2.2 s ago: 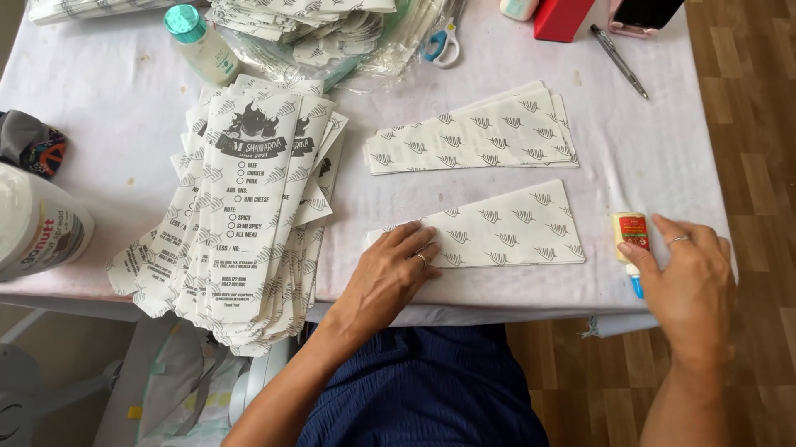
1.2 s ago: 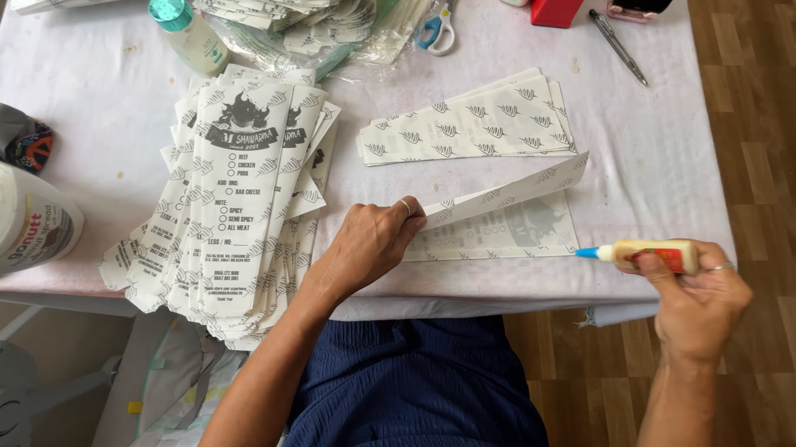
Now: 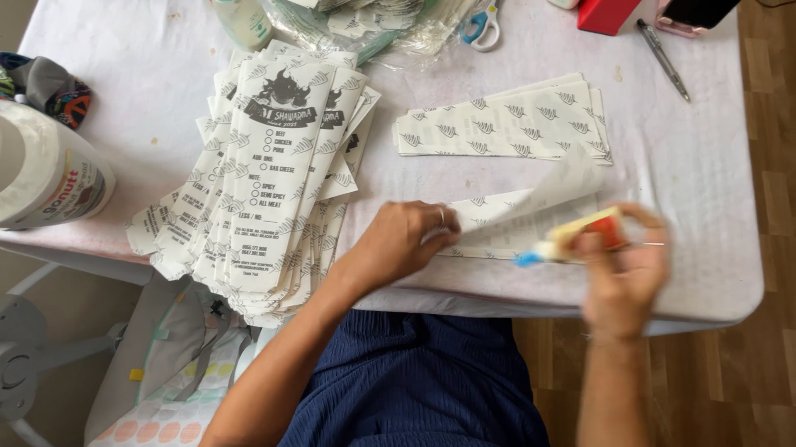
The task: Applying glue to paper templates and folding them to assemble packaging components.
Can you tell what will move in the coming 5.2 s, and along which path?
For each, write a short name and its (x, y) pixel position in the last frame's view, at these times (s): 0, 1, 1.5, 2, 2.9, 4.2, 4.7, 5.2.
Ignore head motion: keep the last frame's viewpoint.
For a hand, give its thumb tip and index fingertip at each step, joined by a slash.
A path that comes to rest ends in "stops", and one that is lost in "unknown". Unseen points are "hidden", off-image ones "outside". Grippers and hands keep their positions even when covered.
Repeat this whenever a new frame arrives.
small glue bottle with blue tip: (578, 237) (710, 254) (710, 254) (710, 254) (710, 254) (710, 254) (686, 257) (737, 269)
folded printed paper wrapper: (510, 221) (502, 225) (501, 227) (504, 228) (504, 224) (276, 160) stops
folded printed paper wrapper: (500, 125) (500, 125) (500, 125) (500, 125) (500, 125) (501, 212) (515, 224) (508, 217)
left hand: (456, 237)/(454, 234) (454, 251)/(461, 245) (495, 259)/(472, 258) (406, 244)/(419, 208) (460, 243)/(473, 204) (406, 209)/(411, 195) (461, 256)/(463, 233) (463, 243)/(450, 256)
right hand: (586, 234)/(620, 212) (563, 256)/(557, 259) (570, 266)/(565, 196) (575, 267)/(578, 183) (570, 226)/(611, 180) (568, 239)/(545, 230) (661, 252)/(683, 238) (719, 274)/(769, 269)

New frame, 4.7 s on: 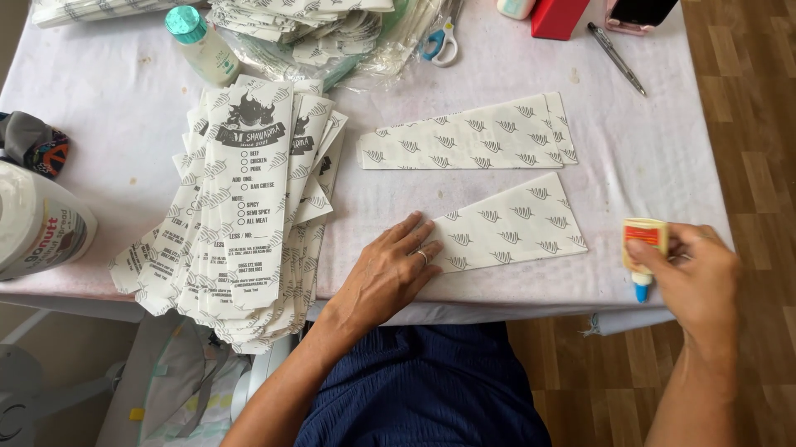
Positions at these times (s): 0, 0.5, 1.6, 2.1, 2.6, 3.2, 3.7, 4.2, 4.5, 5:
small glue bottle with blue tip: (643, 250) (685, 257) (650, 256) (527, 259) (477, 246) (650, 228) stops
folded printed paper wrapper: (491, 230) (483, 223) (496, 226) (495, 218) (497, 213) (480, 232) stops
left hand: (439, 266)/(439, 244) (438, 253)/(427, 267) (433, 228)/(421, 234) (428, 220)/(425, 224) (429, 224)/(424, 226) (434, 263)/(440, 258) (429, 263)/(442, 254) (418, 266)/(411, 263) (501, 227)/(507, 197) (361, 263)/(360, 225)
right hand: (635, 244)/(654, 229) (686, 261)/(732, 252) (649, 253)/(681, 255) (512, 258)/(534, 248) (487, 243)/(502, 226) (553, 260)/(550, 268) (548, 256)/(543, 260) (557, 263)/(556, 195) (556, 265)/(556, 185) (558, 268)/(564, 184)

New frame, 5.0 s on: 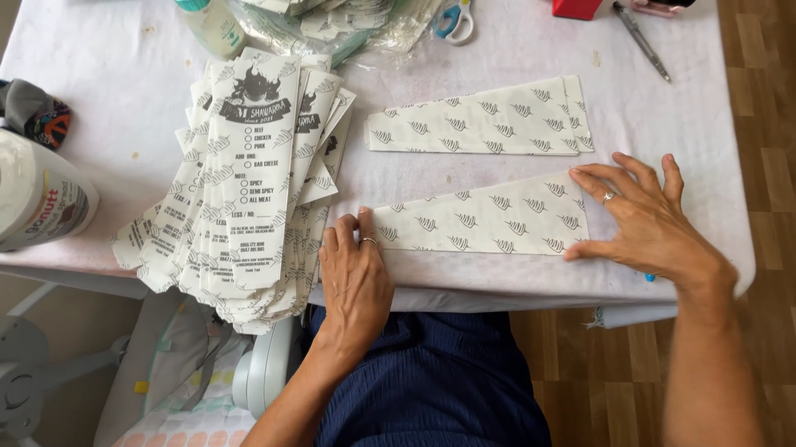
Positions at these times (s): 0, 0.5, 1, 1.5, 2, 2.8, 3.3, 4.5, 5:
small glue bottle with blue tip: (649, 273) (649, 273) (649, 273) (649, 273) (686, 232) (660, 240) (527, 230) (642, 230) (642, 230)
folded printed paper wrapper: (479, 220) (490, 219) (337, 160) (247, 173) stops
folded printed paper wrapper: (473, 123) (473, 123) (485, 128) (491, 205) (495, 200) (498, 198) (490, 188) (474, 203) (475, 204)
left hand: (363, 248)/(362, 210) (481, 272)/(466, 209) (299, 203)/(273, 165) (415, 224)/(415, 206) (435, 221)/(438, 209) (428, 193)/(419, 195) (421, 182)/(418, 186) (431, 246)/(445, 228) (435, 253)/(448, 229)
right hand: (565, 260)/(575, 173) (613, 184)/(629, 161) (533, 166)/(511, 148) (620, 220)/(617, 198) (684, 234)/(709, 228) (665, 237)/(692, 236) (518, 228)/(537, 221) (545, 235)/(541, 230) (508, 222)/(510, 160)

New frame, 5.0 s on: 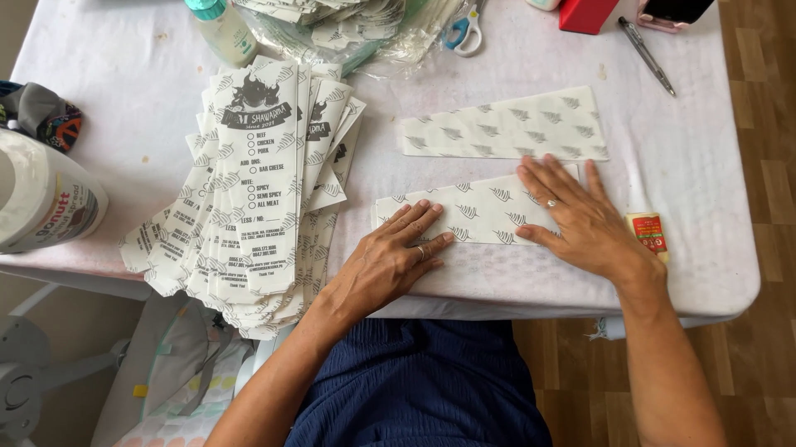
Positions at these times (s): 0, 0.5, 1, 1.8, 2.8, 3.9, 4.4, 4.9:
small glue bottle with blue tip: (648, 238) (648, 238) (648, 238) (648, 238) (562, 246) (502, 251) (629, 230) (669, 237)
folded printed paper wrapper: (483, 211) (489, 212) (493, 212) (268, 170) (264, 185) stops
folded printed paper wrapper: (505, 128) (505, 128) (518, 130) (478, 225) (510, 221) (502, 215) (492, 225) (504, 219)
left hand: (443, 259)/(455, 236) (507, 264)/(477, 192) (512, 310)/(496, 209) (231, 188)/(241, 128) (439, 221)/(432, 225) (434, 210)/(432, 215) (447, 267)/(455, 233) (449, 285)/(459, 251)
right hand: (515, 229)/(518, 168) (519, 240)/(535, 164) (532, 177)/(544, 134) (507, 250)/(520, 180) (544, 248)/(567, 234) (496, 252)/(512, 246) (635, 215)/(672, 203) (483, 316)/(505, 238)

